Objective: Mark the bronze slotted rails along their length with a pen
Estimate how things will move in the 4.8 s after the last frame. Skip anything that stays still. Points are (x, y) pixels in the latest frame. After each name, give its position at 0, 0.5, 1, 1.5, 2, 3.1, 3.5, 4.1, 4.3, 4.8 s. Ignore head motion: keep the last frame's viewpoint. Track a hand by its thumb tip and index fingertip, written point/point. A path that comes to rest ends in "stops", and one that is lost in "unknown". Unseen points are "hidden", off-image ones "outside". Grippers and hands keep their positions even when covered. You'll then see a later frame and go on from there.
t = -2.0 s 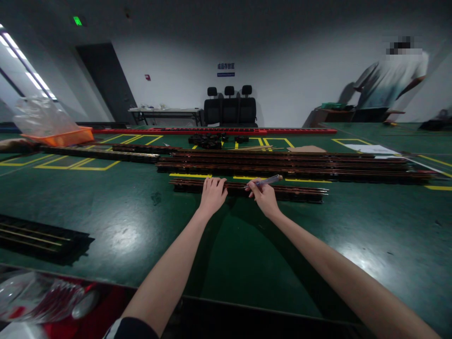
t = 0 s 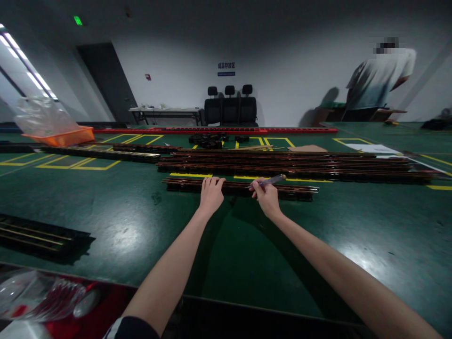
short bronze slotted rail: (240, 188) (240, 188) (239, 188) (239, 188) (239, 188) (232, 188) (228, 188) stops
left hand: (217, 189)/(225, 181) (216, 189)/(225, 181) (216, 188)/(224, 181) (226, 189)/(226, 181) (231, 189)/(226, 181) (224, 188)/(226, 180) (221, 188)/(227, 180) stops

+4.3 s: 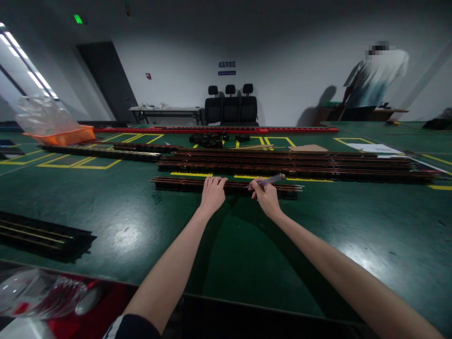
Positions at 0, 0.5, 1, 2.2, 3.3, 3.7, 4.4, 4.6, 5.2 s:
left hand: (220, 188)/(228, 180) (220, 188)/(227, 180) (220, 188)/(227, 180) (218, 187)/(225, 180) (232, 188)/(227, 181) stops

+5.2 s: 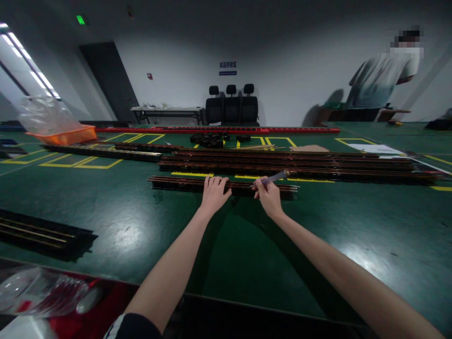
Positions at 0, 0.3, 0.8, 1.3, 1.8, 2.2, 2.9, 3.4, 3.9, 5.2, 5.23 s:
short bronze slotted rail: (225, 187) (224, 187) (221, 186) (217, 186) (217, 186) (218, 187) (218, 187) (214, 186) stops
left hand: (230, 188)/(228, 180) (230, 188)/(228, 180) (226, 187)/(227, 179) (224, 187)/(228, 180) (224, 188)/(228, 181) (224, 187)/(228, 181) (224, 188)/(228, 181) (220, 188)/(228, 180) (226, 187)/(228, 182) (233, 189)/(228, 182) (233, 189)/(228, 182)

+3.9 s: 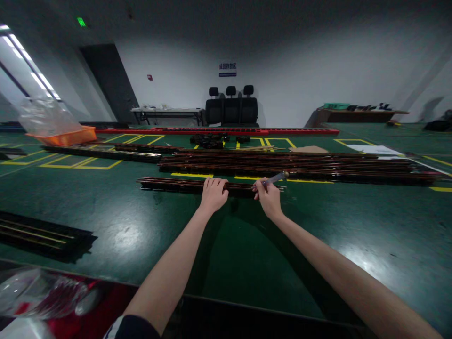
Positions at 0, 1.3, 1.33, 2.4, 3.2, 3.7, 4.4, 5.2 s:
short bronze slotted rail: (213, 187) (213, 187) (213, 187) (211, 186) (208, 186) (206, 186) stops

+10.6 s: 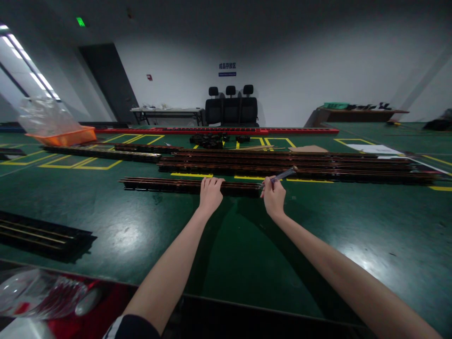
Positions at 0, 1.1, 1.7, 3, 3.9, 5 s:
short bronze slotted rail: (197, 186) (196, 187) (195, 186) (222, 188) (241, 190) (262, 192)
gray marking pen: (280, 177) (285, 178) (273, 187) (255, 190) (257, 191) (257, 193)
left hand: (216, 188)/(225, 181) (216, 188)/(225, 181) (217, 186)/(219, 181) (241, 189)/(243, 181) (237, 187)/(228, 182) (237, 190)/(230, 183)
right hand: (266, 176)/(264, 185) (275, 177)/(272, 182) (266, 177)/(263, 175) (253, 181)/(253, 184) stops

